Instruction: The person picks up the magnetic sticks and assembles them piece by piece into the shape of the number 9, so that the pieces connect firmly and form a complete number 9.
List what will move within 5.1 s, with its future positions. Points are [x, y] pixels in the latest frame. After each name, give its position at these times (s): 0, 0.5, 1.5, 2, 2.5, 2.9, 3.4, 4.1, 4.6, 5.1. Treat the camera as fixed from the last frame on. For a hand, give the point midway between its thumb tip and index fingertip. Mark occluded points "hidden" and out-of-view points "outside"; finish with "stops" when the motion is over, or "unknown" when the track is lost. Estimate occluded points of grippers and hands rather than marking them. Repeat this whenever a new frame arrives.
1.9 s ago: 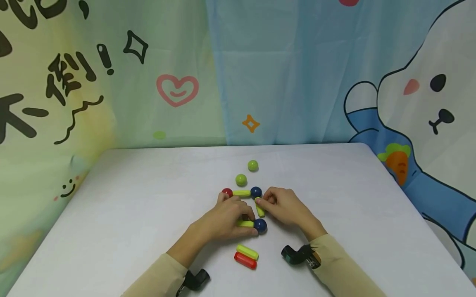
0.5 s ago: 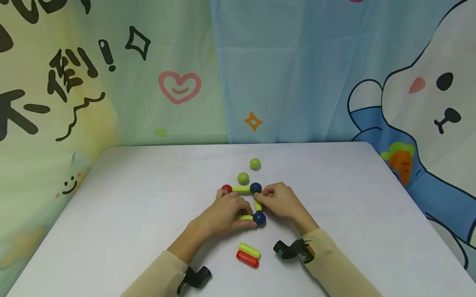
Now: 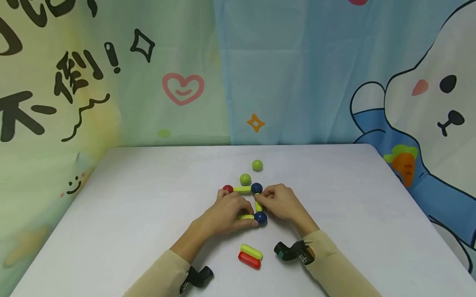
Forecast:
yellow-green magnetic stick: [251, 252] [251, 252] [251, 252] [251, 252] [251, 252] [251, 252] [251, 252] [255, 249] [259, 246] [263, 246]
left hand: [259, 220] [258, 218] [242, 211] [239, 209] stops
right hand: [264, 199] [264, 198] [270, 202] [267, 208] [261, 218] [259, 230] [254, 239] [258, 244] [258, 246] [262, 244]

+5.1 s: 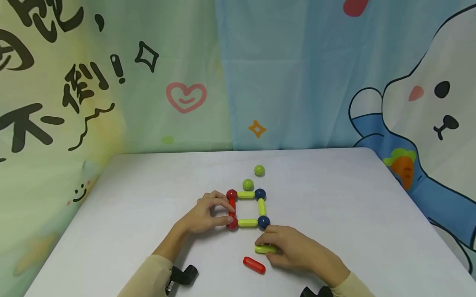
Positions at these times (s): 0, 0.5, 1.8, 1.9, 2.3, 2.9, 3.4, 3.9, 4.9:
yellow-green magnetic stick: [266, 249] [268, 245] [268, 242] [268, 242] [265, 238] stops
right hand: [266, 247] [268, 243] [272, 238] [273, 237] [269, 234] [270, 232] [272, 221] [276, 200] [270, 177]

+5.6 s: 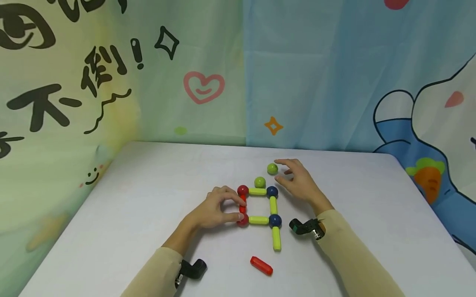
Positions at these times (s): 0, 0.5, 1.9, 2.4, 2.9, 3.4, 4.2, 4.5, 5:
green magnetic ball: [272, 169] [273, 169] [279, 176] [290, 179] [287, 183] [289, 185] [297, 199] [299, 206] [298, 218]
right hand: [280, 169] [274, 168] [281, 175] [288, 178] [288, 183] [292, 185] [298, 199] [300, 207] [300, 218]

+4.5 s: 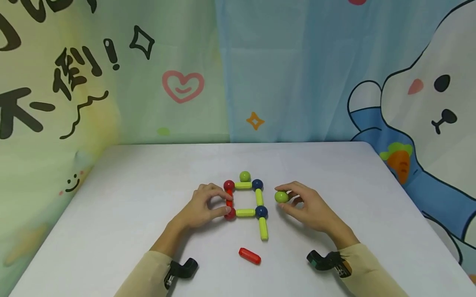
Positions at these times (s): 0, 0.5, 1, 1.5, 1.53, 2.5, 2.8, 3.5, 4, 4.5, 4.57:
green magnetic ball: [281, 196] [281, 207] [284, 217] [286, 225] [286, 225] [281, 240] [279, 242] [273, 245] stops
left hand: [237, 204] [237, 202] [253, 211] [264, 216] [265, 217] [270, 223] [270, 224] [270, 221] stops
right hand: [283, 197] [283, 207] [286, 217] [290, 224] [290, 225] [286, 238] [285, 241] [278, 243] [275, 245] stops

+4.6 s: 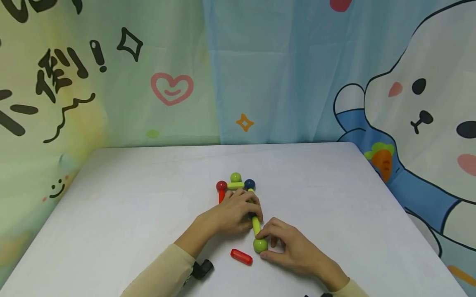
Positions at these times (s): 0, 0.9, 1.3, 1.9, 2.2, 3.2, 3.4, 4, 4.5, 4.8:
green magnetic ball: [236, 177] [236, 177] [236, 177] [236, 177] [236, 177] [235, 176] [236, 176] [232, 168] [229, 168] [224, 167]
left hand: [260, 219] [256, 208] [248, 189] [244, 180] [246, 177] [247, 174] [248, 173] [244, 166] [240, 167] [235, 167]

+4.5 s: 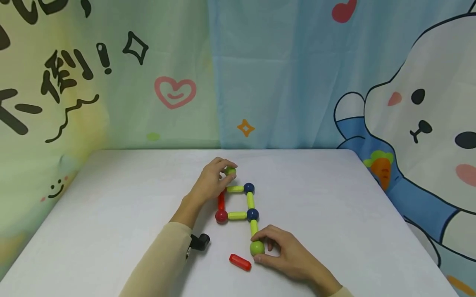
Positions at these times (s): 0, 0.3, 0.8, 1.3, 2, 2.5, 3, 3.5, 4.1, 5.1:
green magnetic ball: [230, 172] [225, 171] [221, 175] [217, 180] [213, 199] [210, 212] [212, 225] [207, 231] [205, 234] [205, 236]
left hand: [241, 171] [236, 171] [232, 170] [230, 182] [225, 199] [223, 212] [225, 224] [219, 231] [218, 235] [227, 232]

